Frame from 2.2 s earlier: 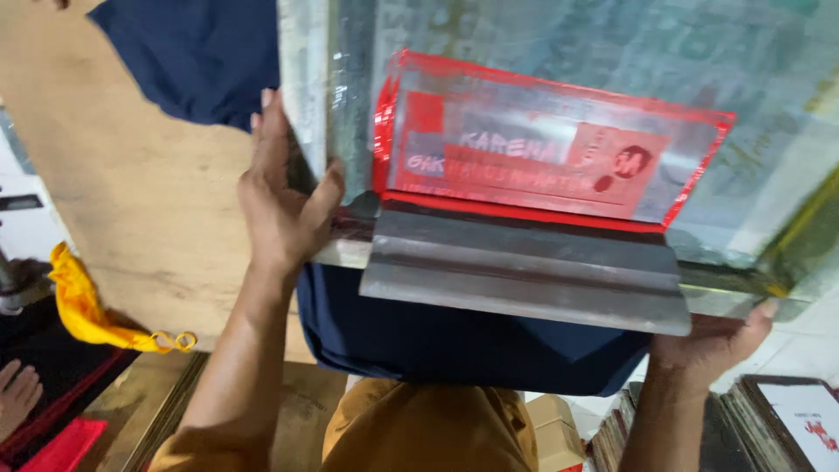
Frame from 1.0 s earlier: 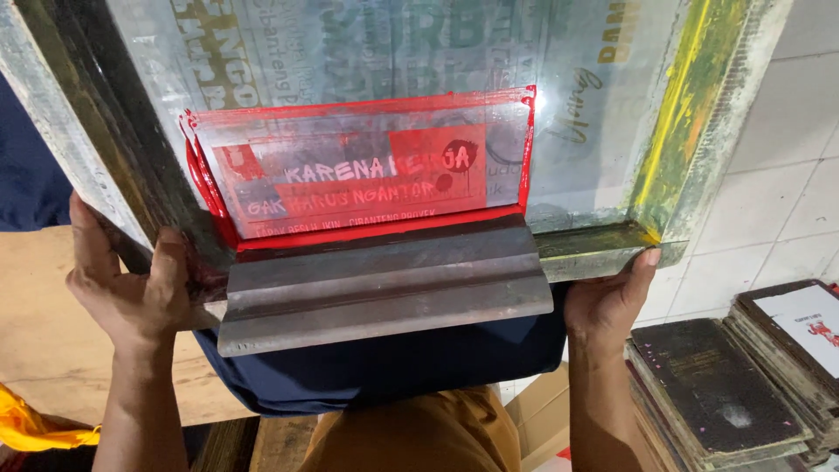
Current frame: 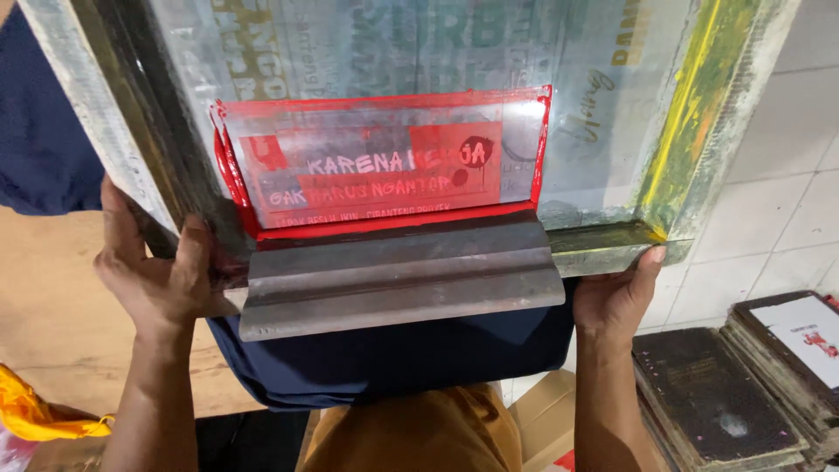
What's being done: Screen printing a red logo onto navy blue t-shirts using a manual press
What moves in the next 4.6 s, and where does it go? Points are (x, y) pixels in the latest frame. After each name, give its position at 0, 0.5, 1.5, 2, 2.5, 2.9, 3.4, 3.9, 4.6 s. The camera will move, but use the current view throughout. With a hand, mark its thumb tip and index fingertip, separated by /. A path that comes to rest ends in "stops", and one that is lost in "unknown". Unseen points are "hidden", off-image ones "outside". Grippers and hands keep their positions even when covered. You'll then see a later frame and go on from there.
screen printing frame with red ink: (396, 111) (405, 105) (395, 108) (415, 108) (397, 121) (393, 124) (392, 122) (392, 105) (380, 114)
gray metal squeegee: (401, 275) (404, 275) (400, 277) (413, 270) (393, 272) (415, 212) (399, 75) (381, 140) (387, 247)
left hand: (190, 223)/(124, 162) (195, 219)/(116, 162) (190, 222)/(129, 167) (190, 216)/(107, 165) (190, 209)/(114, 157) (183, 208)/(109, 154) (186, 212)/(105, 156) (186, 210)/(110, 154) (179, 203)/(104, 151)
right hand: (659, 252)/(639, 216) (661, 255)/(639, 216) (655, 252)/(637, 220) (661, 251)/(638, 210) (388, 325)/(389, 280) (429, 239)/(417, 205) (420, 117)/(410, 82) (422, 185)/(377, 131) (408, 265)/(374, 221)

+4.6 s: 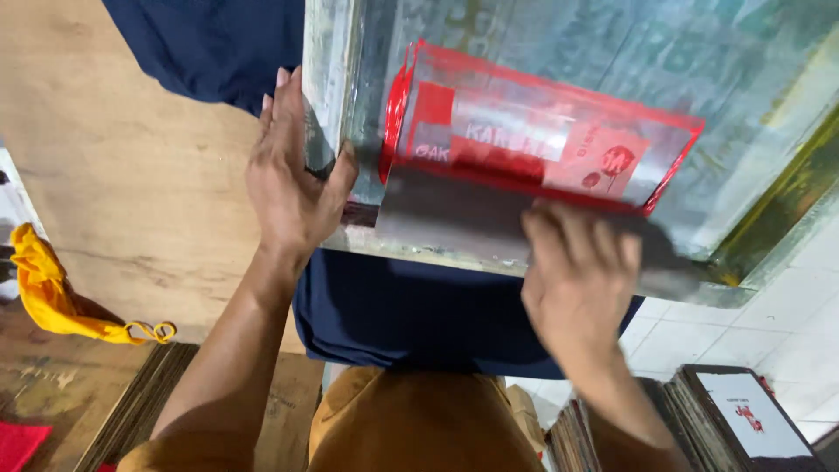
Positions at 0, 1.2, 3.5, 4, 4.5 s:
screen printing frame with red ink: (577, 111) (577, 124) outside (773, 464) (720, 345)
gray metal squeegee: (531, 233) (515, 258) outside outside (545, 411)
left hand: (345, 141)/(298, 72) (344, 150)/(290, 76) (529, 383)/(549, 325) (539, 386)/(561, 334) (510, 333)/(518, 279)
right hand: (545, 254)/(530, 206) (784, 225)/(829, 235) unknown

